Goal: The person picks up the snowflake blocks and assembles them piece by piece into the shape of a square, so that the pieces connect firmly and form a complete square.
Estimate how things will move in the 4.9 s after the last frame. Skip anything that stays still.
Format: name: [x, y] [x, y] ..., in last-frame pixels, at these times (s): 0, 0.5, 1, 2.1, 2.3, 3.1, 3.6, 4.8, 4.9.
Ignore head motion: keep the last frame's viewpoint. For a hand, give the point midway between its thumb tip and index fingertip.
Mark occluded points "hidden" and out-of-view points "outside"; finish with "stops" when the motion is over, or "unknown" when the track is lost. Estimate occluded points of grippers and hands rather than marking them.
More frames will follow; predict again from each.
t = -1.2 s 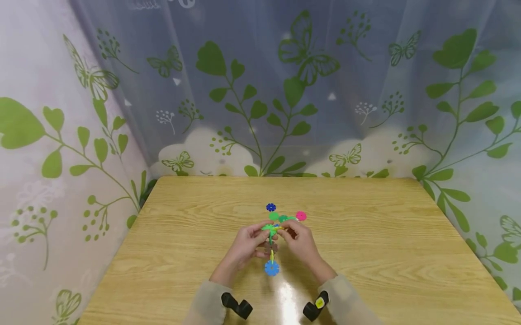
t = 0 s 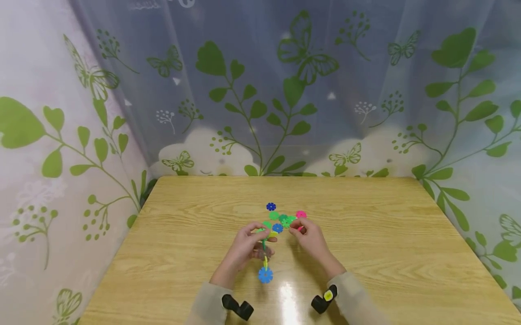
pink snowflake block: [295, 229] [295, 229] [298, 230] [286, 226] [283, 227] [280, 226] [281, 232] stops

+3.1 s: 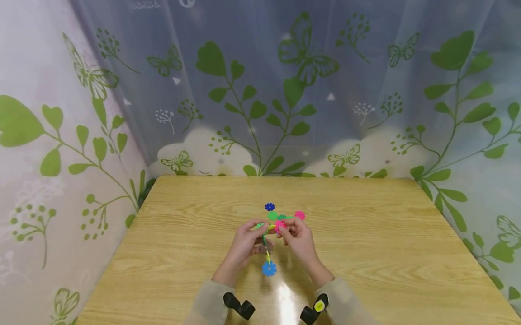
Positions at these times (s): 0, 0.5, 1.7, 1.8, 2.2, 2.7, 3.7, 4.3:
multicolored snowflake block chain: [265, 245] [266, 252] [265, 251] [265, 252] [263, 252] [263, 253] stops
yellow snowflake block: [271, 227] [273, 235] [272, 234] [271, 233] [271, 233] [270, 234] stops
right hand: [279, 222] [280, 227] [278, 228] [278, 227] [277, 227] [280, 226] [296, 219] [300, 210]

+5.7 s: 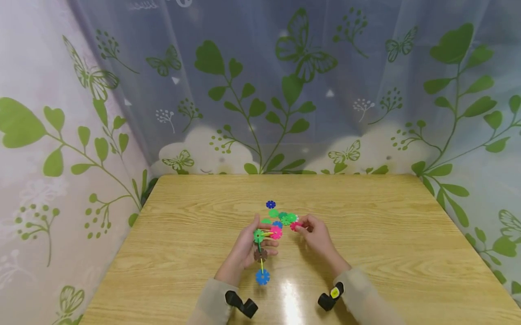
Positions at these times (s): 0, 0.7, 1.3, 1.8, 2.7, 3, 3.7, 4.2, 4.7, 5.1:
pink snowflake block: [296, 226] [288, 230] [285, 232] [283, 230] [284, 231] [283, 230] [279, 228] stops
left hand: [266, 218] [272, 222] [275, 224] [274, 224] [274, 224] [272, 223] [268, 221] stops
right hand: [295, 223] [287, 228] [284, 229] [282, 228] [283, 228] [287, 227] [297, 214] stops

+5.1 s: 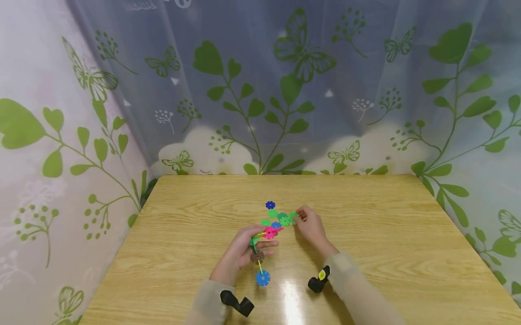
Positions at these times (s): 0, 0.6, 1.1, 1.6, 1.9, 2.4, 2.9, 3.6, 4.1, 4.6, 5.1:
multicolored snowflake block chain: [258, 255] [257, 252] [256, 251] [259, 252] [257, 254] [262, 254] [266, 258] [272, 262] [269, 263] stops
yellow snowflake block: [261, 235] [260, 232] [258, 232] [260, 233] [258, 235] [262, 236] [264, 240] [265, 251] [262, 251] stops
pink snowflake block: [269, 233] [268, 229] [266, 229] [268, 230] [265, 233] [270, 231] [271, 236] [271, 243] [268, 244] [265, 242] [263, 241]
light green snowflake block: [293, 215] [293, 213] [283, 217] [281, 218] [278, 220] [281, 217] [279, 219] [276, 224] [275, 226] stops
left hand: [266, 223] [263, 220] [261, 219] [264, 221] [265, 222] [269, 222] [272, 225] [276, 225] [275, 224] [271, 220] [270, 219]
right hand: [293, 212] [293, 211] [286, 214] [282, 215] [279, 218] [281, 215] [281, 215] [277, 219] [275, 220] [284, 216] [287, 216]

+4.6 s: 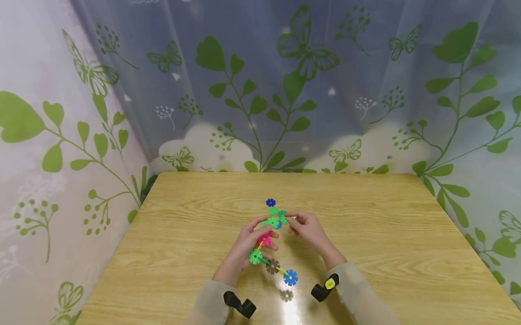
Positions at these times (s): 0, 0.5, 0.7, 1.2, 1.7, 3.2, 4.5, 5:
light green snowflake block: [274, 222] [272, 222] [272, 222] [270, 221] [269, 218] [269, 221] [263, 225] hidden
light green snowflake block: [284, 220] [284, 220] [285, 219] [285, 217] [279, 217] [276, 222] [274, 227] [272, 226]
right hand: [285, 214] [287, 214] [286, 215] [287, 216] [284, 218] [279, 221] [276, 226] [283, 224]

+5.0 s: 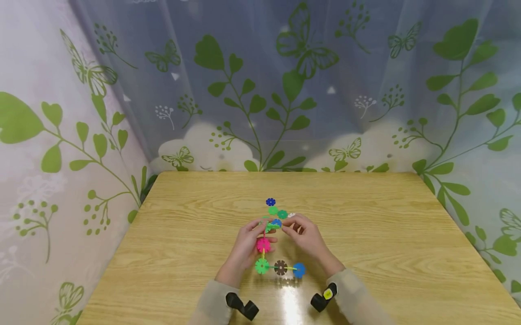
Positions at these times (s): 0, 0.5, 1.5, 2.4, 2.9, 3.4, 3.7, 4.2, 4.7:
white snowflake block: [291, 216] [291, 216] [293, 217] [293, 218] [294, 218] [292, 216] [288, 216] [280, 221] [277, 224]
right hand: [282, 223] [294, 213] [292, 216] [293, 216] [292, 216] [291, 213] [287, 212] [281, 217] [277, 221]

